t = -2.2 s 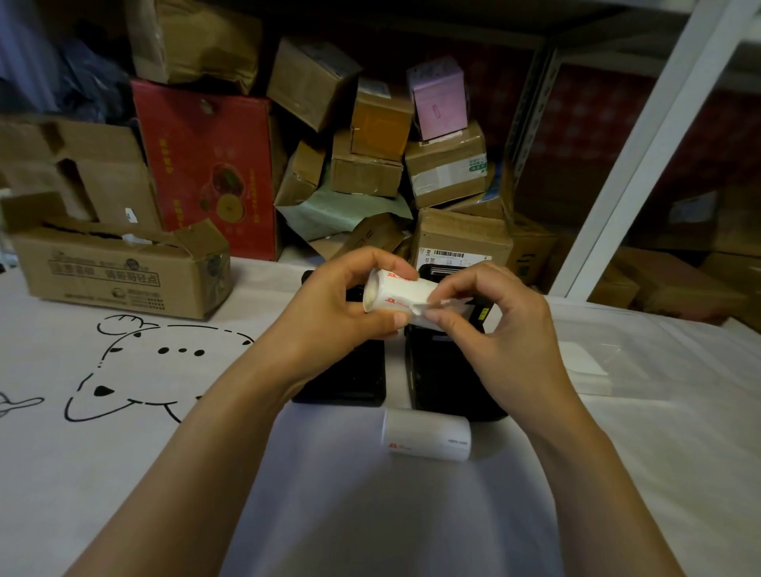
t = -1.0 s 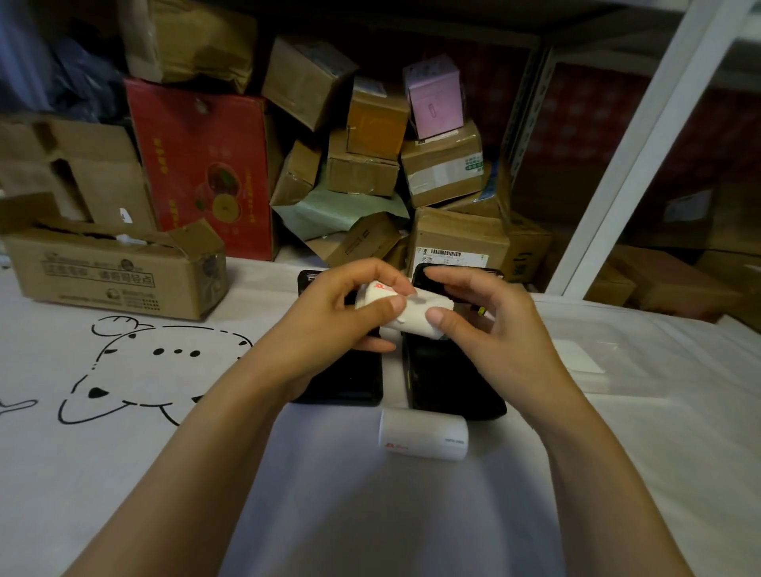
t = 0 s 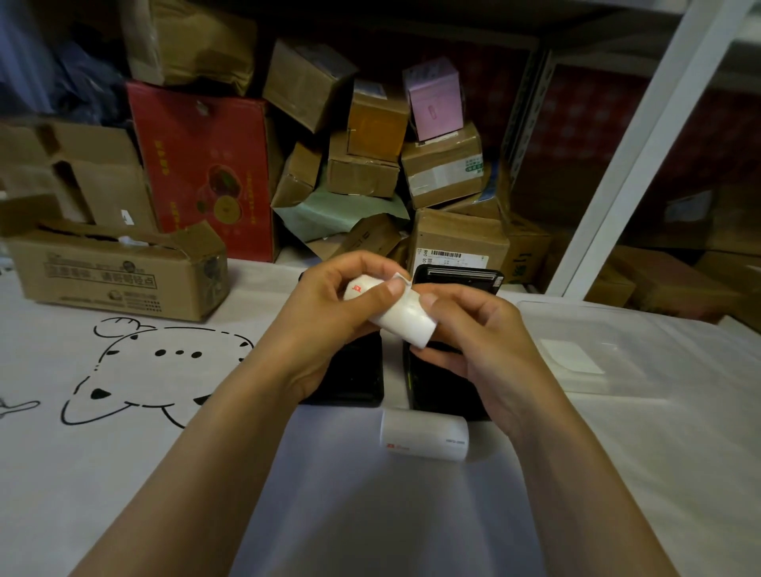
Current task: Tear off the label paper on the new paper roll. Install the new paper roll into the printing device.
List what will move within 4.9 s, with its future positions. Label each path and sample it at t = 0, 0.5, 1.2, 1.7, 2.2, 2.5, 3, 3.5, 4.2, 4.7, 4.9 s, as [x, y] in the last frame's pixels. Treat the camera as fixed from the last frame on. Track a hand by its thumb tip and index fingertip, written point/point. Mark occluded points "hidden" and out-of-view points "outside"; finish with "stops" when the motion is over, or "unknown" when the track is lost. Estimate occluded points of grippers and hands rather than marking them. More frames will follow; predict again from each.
white paper roll with red print: [391, 309] [389, 309] [391, 298] [390, 291] [386, 305] [383, 311] [400, 304] [385, 322] [344, 315] [372, 340] [345, 340]
black portable printer: [348, 365] [348, 365] [348, 365] [348, 365] [348, 365] [348, 365] [348, 365] [348, 365] [348, 365] [333, 350] [340, 345]
left hand: [403, 285]/[409, 280] [398, 300]/[410, 274] [400, 299]/[401, 267] [392, 272]/[407, 267] [399, 299]/[395, 262] [401, 336]/[403, 269] [404, 304]/[399, 241] [371, 282]/[372, 266] [330, 287]/[334, 298] [305, 342]/[302, 318] [315, 381]/[313, 329]
right hand: [424, 294]/[412, 283] [420, 292]/[409, 291] [412, 298]/[414, 287] [420, 303]/[419, 281] [418, 319]/[415, 297] [417, 295]/[417, 262] [435, 275]/[423, 272] [410, 291]/[414, 278] [369, 298]/[378, 274] [389, 321]/[392, 315] [364, 325]/[368, 330]

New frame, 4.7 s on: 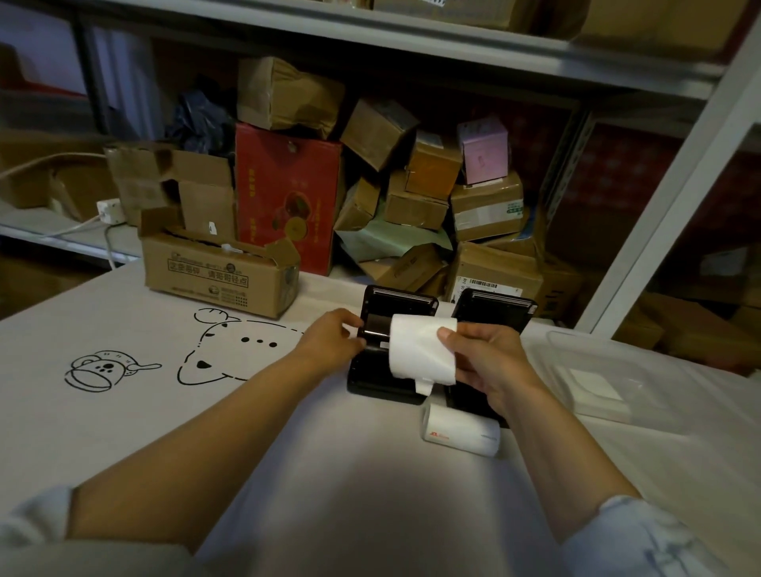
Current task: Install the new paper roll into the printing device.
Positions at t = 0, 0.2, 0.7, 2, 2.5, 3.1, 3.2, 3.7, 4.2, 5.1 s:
white paper roll with red print: [422, 346] [399, 344] [387, 351] [390, 352] [389, 361] stops
left hand: [366, 342]/[363, 324] [370, 376]/[369, 334] [363, 374]/[365, 329] [370, 330]/[383, 319] [365, 343]/[379, 327] [371, 345]/[371, 328] [368, 349]/[365, 327] [360, 337]/[356, 328] [367, 340]/[371, 331] [371, 370]/[365, 348]
right hand: [438, 332]/[440, 327] [416, 333]/[419, 338] [399, 335]/[411, 337] [401, 337]/[412, 328] [398, 353]/[402, 330] [398, 350]/[400, 347] [396, 349]/[402, 340] [406, 344]/[408, 332] [400, 352]/[406, 336] [422, 307]/[421, 300]

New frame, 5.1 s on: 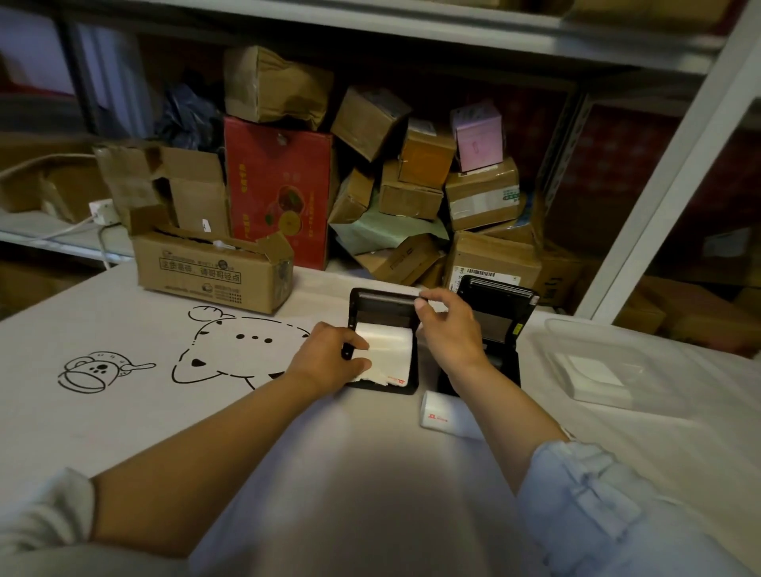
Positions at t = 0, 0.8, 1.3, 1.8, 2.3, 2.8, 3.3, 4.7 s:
white paper roll with red print: [384, 351] [389, 371] [389, 371] hidden hidden hidden hidden hidden
white paper roll with red print: [451, 415] [451, 415] [451, 415] [451, 415] [453, 420] [481, 358] [475, 347] [483, 338]
black portable printer: [383, 340] [381, 350] [387, 351] [394, 357] [378, 346] stops
left hand: [367, 363]/[361, 341] [374, 355]/[375, 307] [398, 345]/[400, 318] [417, 366]/[421, 323] [456, 387]/[459, 380] [475, 342]/[468, 338] [477, 322]/[465, 309] [478, 349]/[472, 316]
right hand: [416, 298]/[415, 291] [407, 351]/[412, 325] [412, 346]/[413, 325] [437, 348]/[438, 338] [455, 434]/[452, 396] [472, 364]/[471, 347] [479, 339]/[468, 317] [487, 330]/[502, 295]

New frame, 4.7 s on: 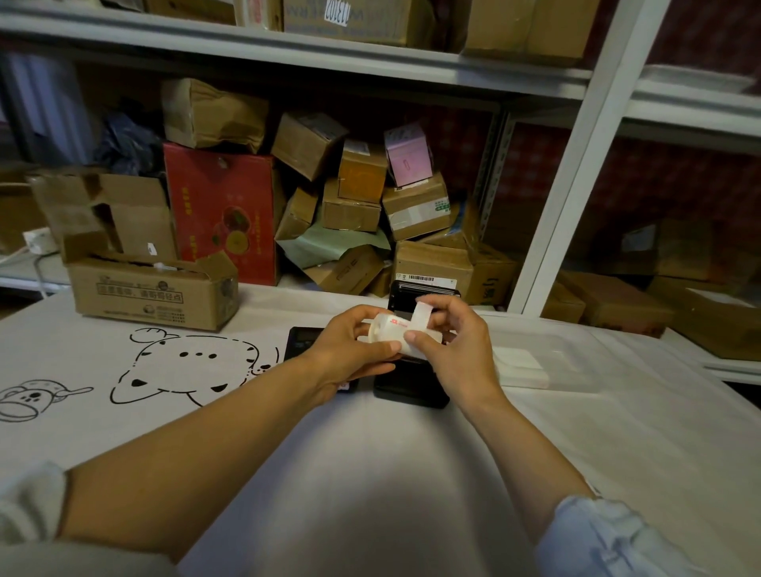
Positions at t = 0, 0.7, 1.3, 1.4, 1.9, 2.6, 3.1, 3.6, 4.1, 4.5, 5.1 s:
white paper roll with red print: [404, 334] [416, 341] [410, 368] [410, 367] [413, 353] [415, 357] [412, 359] [415, 364] stops
left hand: [399, 344]/[396, 316] [425, 333]/[423, 339] [419, 374]/[416, 351] [420, 368]/[413, 349] [409, 347]/[398, 342] [368, 340]/[378, 321] [382, 347]/[392, 339] [414, 360]/[420, 343] [406, 361]/[419, 348] [391, 389]/[419, 360] [395, 387]/[406, 382]
right hand: [407, 328]/[418, 295] [439, 329]/[441, 332] [427, 333]/[422, 334] [421, 349]/[419, 341] [429, 347]/[434, 339] [429, 341]/[443, 331] [423, 347]/[435, 342] [430, 354]/[436, 341] [455, 311]/[466, 293] [449, 305]/[453, 287] [446, 337]/[448, 321]

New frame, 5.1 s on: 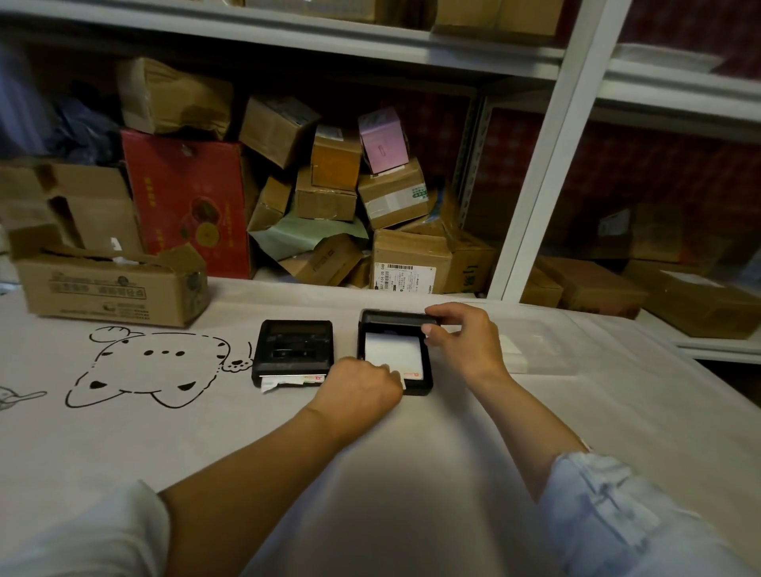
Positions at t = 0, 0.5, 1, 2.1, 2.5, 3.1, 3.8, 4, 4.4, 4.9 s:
white paper roll with red print: [394, 353] [393, 358] [404, 377] [403, 357] [411, 346] [403, 343] [387, 346] [388, 345] [388, 348] [394, 353]
left hand: [371, 378]/[383, 372] [370, 386]/[383, 374] [382, 388]/[389, 374] [385, 365]/[396, 346] [396, 348]/[402, 335] [387, 334]/[387, 336] [362, 338]/[377, 324] [362, 338]/[377, 324] [360, 336]/[375, 323] [364, 353]/[384, 330]
right hand: [422, 325]/[425, 308] [424, 336]/[428, 315] [418, 366]/[427, 330] [423, 336]/[439, 329] [419, 350]/[414, 342] [406, 341]/[393, 322] [412, 341]/[396, 334] [405, 345]/[394, 329] [411, 336]/[390, 315] [420, 352]/[391, 333]

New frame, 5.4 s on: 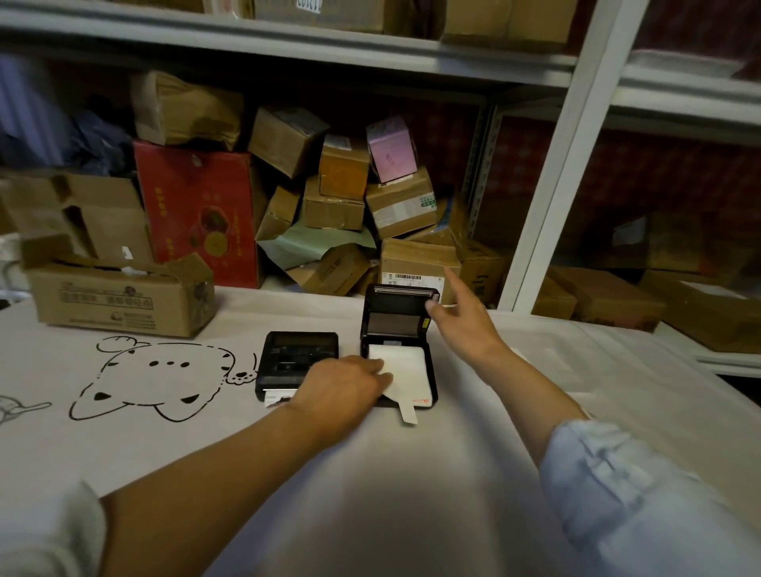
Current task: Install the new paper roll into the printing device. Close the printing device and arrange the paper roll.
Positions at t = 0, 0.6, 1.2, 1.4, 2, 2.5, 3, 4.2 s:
white paper roll with red print: [401, 370] [403, 398] hidden hidden hidden hidden hidden hidden
black portable printer with yellow sticker: [398, 349] [399, 364] [398, 367] [397, 366] [397, 366] [398, 365] [400, 365] [402, 360]
left hand: [370, 387]/[389, 366] [343, 457]/[372, 415] [368, 363]/[362, 355] [374, 366]/[376, 364] [370, 354]/[374, 360] [374, 354]/[376, 359] [374, 361]/[367, 352] [381, 347]/[383, 348]
right hand: [427, 300]/[438, 268] [416, 389]/[430, 346] [437, 365]/[432, 381] [422, 371]/[422, 383] [422, 353]/[429, 376] [422, 356]/[425, 378] [422, 365]/[429, 378] [420, 354]/[418, 363]

